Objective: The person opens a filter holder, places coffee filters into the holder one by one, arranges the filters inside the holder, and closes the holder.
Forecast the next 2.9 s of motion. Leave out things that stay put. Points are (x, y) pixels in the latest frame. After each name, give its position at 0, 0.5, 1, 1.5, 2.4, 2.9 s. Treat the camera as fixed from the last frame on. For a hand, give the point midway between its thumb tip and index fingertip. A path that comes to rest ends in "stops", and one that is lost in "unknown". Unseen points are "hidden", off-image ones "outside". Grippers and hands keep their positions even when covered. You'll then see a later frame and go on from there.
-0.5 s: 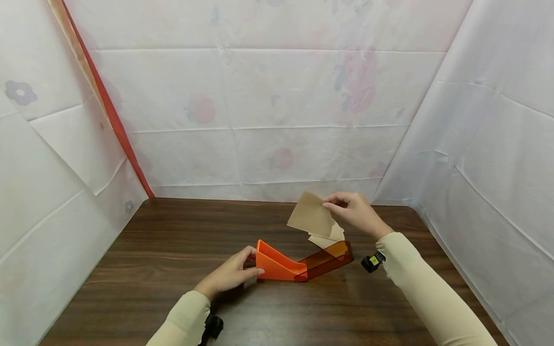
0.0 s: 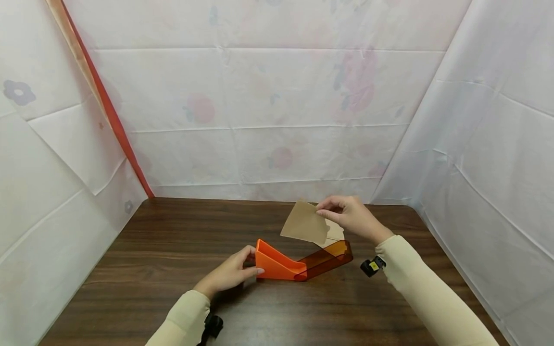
brown paper coffee filter: (305, 224) (296, 233) (290, 243) (285, 250) (280, 256) (279, 259)
right hand: (310, 214) (303, 223) (294, 232) (287, 242) (278, 253) (277, 257)

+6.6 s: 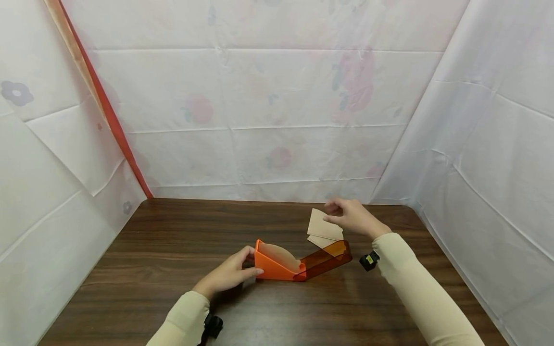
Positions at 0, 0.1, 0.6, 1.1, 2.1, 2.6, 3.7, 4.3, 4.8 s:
right hand: (318, 215) (319, 216) (323, 221) (322, 221) (322, 225) (321, 224) (323, 223) (325, 219) (325, 215)

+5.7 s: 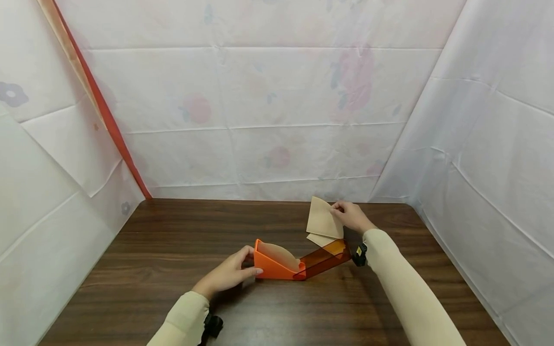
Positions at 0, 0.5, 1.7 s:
brown paper coffee filter: (324, 219) (323, 217) (317, 209)

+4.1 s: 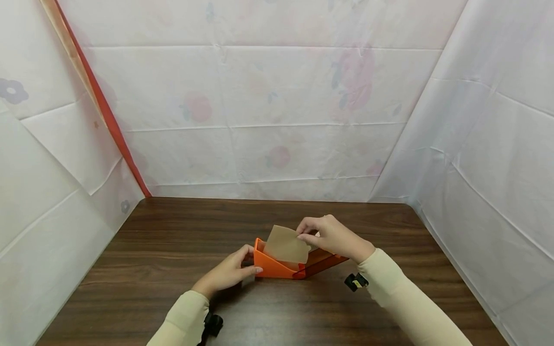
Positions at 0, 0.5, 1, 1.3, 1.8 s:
brown paper coffee filter: (287, 246) (282, 250) (280, 253) stops
right hand: (291, 239) (284, 245) (281, 249) (279, 253) (277, 257)

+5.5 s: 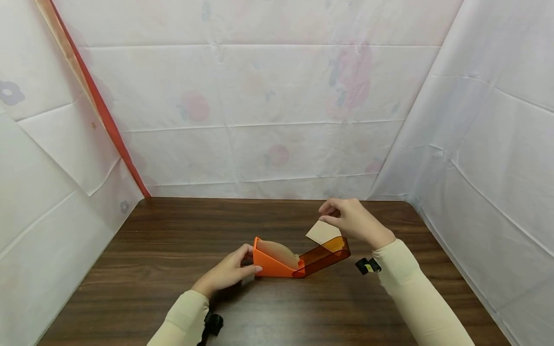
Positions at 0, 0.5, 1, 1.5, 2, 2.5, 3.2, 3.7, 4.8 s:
right hand: (313, 218) (326, 215) (331, 218) (331, 225) (328, 226) (327, 227) stops

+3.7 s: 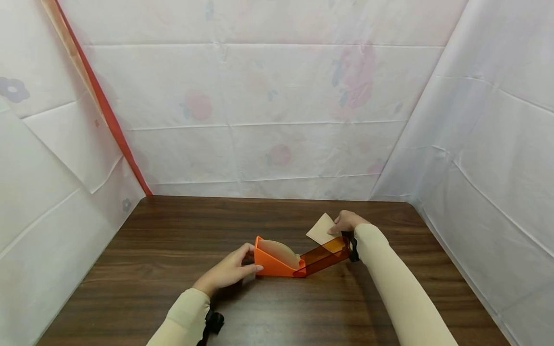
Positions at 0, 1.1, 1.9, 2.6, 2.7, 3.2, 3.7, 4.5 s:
right hand: (326, 230) (327, 231) (332, 227) (332, 226) (332, 226) (332, 224) (331, 219) (330, 215)

